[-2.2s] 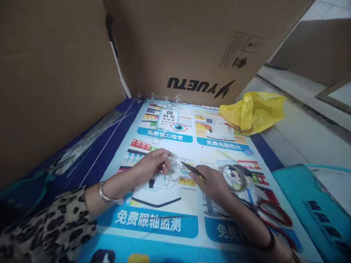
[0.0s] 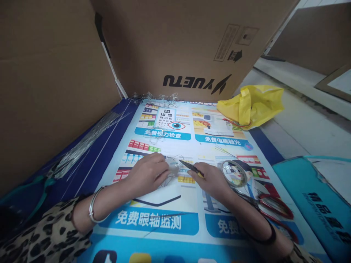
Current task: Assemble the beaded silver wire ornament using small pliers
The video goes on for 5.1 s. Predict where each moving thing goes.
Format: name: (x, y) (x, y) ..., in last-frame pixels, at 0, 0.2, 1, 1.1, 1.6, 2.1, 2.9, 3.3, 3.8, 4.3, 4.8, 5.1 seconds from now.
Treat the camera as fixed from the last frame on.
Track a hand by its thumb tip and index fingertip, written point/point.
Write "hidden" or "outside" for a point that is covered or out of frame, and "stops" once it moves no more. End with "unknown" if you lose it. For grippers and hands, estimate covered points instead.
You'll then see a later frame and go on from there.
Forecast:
beaded silver wire ornament: (171, 169) (167, 167) (172, 171) (173, 171) (172, 171) (173, 175) (173, 176) (173, 176) (171, 177) stops
left hand: (168, 172)/(166, 174) (164, 164)/(163, 165) (168, 170)/(168, 166) (170, 172)/(169, 165) (171, 161)/(171, 160) (173, 158)/(175, 162) (178, 164)/(171, 165) (177, 163)/(177, 171) (179, 165)/(174, 171) (176, 165)/(173, 167) (175, 162)/(173, 168) (175, 162)/(172, 167)

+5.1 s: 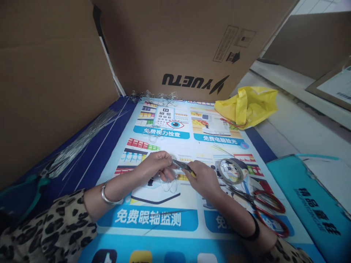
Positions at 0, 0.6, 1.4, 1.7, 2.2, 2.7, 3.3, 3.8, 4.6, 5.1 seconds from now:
left hand: (176, 160)/(172, 165) (176, 163)/(173, 170) (174, 169)/(172, 171) (173, 168)/(171, 172) (171, 171)/(171, 175) (172, 171)/(171, 176) (175, 169)/(172, 175) stops
right hand: (185, 170)/(188, 171) (185, 170)/(188, 174) (185, 171)/(186, 173) (192, 171)/(194, 171) (196, 168)/(196, 172) (196, 170)/(196, 174) (198, 171)/(198, 175) (200, 173)/(198, 176) stops

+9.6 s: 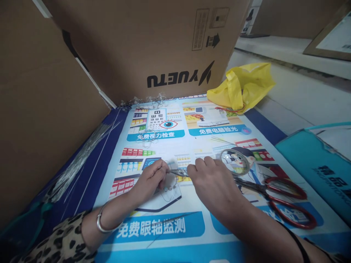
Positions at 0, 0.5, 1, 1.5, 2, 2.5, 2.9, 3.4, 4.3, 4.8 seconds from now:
beaded silver wire ornament: (171, 181) (170, 181) (169, 180) (169, 180) (169, 180) (168, 180) (168, 181) (168, 181) (167, 184) (165, 188)
left hand: (166, 167)/(167, 175) (166, 166)/(166, 176) (166, 167)/(165, 177) (166, 166)/(165, 176) (166, 167)/(167, 176) (166, 167)/(167, 177) (166, 167)/(165, 177) (166, 169)/(166, 176) (160, 167)/(168, 164) (157, 168)/(168, 169)
right hand: (199, 173)/(195, 175) (197, 174)/(194, 177) (196, 174)/(193, 176) (196, 173)/(192, 175) (197, 174)/(192, 176) (196, 173)/(192, 176) (197, 173)/(193, 176) (195, 173)/(192, 176) (190, 171)/(194, 169) (190, 172)/(186, 165)

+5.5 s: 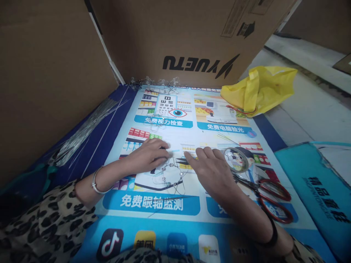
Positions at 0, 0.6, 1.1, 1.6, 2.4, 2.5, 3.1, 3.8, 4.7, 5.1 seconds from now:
small yellow-handled pliers: (188, 161) (196, 154) (193, 160) (185, 183) (203, 186) (205, 181) (198, 154) (184, 136) (186, 128) (186, 127)
thin silver wire piece: (163, 207) (163, 207) (166, 205) (170, 205) (172, 208) (172, 206) (183, 174) (180, 150) (172, 138) (172, 138)
left hand: (165, 159)/(173, 159) (165, 179)/(165, 176) (154, 211)/(159, 213) (158, 207)/(159, 208) (163, 212)/(160, 210) (165, 202)/(166, 198) (176, 158)/(176, 160) (171, 141)/(172, 143) (175, 133)/(171, 136) (174, 133)/(171, 136)
right hand: (196, 161)/(188, 154) (206, 156)/(198, 147) (202, 164)/(196, 155) (187, 191)/(189, 194) (208, 197)/(204, 199) (212, 193)/(206, 194) (200, 166)/(193, 166) (186, 146)/(184, 146) (175, 136)/(179, 136) (174, 135)/(178, 135)

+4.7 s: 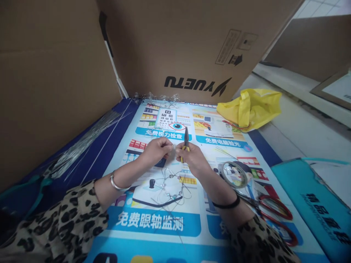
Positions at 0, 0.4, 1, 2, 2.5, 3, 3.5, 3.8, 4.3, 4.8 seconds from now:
small yellow-handled pliers: (186, 142) (186, 141) (186, 142) (185, 155) (184, 156) (183, 157) (184, 156) (184, 156) (180, 159) (180, 160)
right hand: (175, 150)/(179, 149) (175, 148)/(179, 148) (175, 149)/(179, 148) (190, 154)/(188, 152) (190, 154)/(188, 154) (189, 156)/(189, 160) (190, 157)/(190, 158) (190, 155)/(189, 154) (187, 156)/(185, 156) (187, 159)/(187, 162)

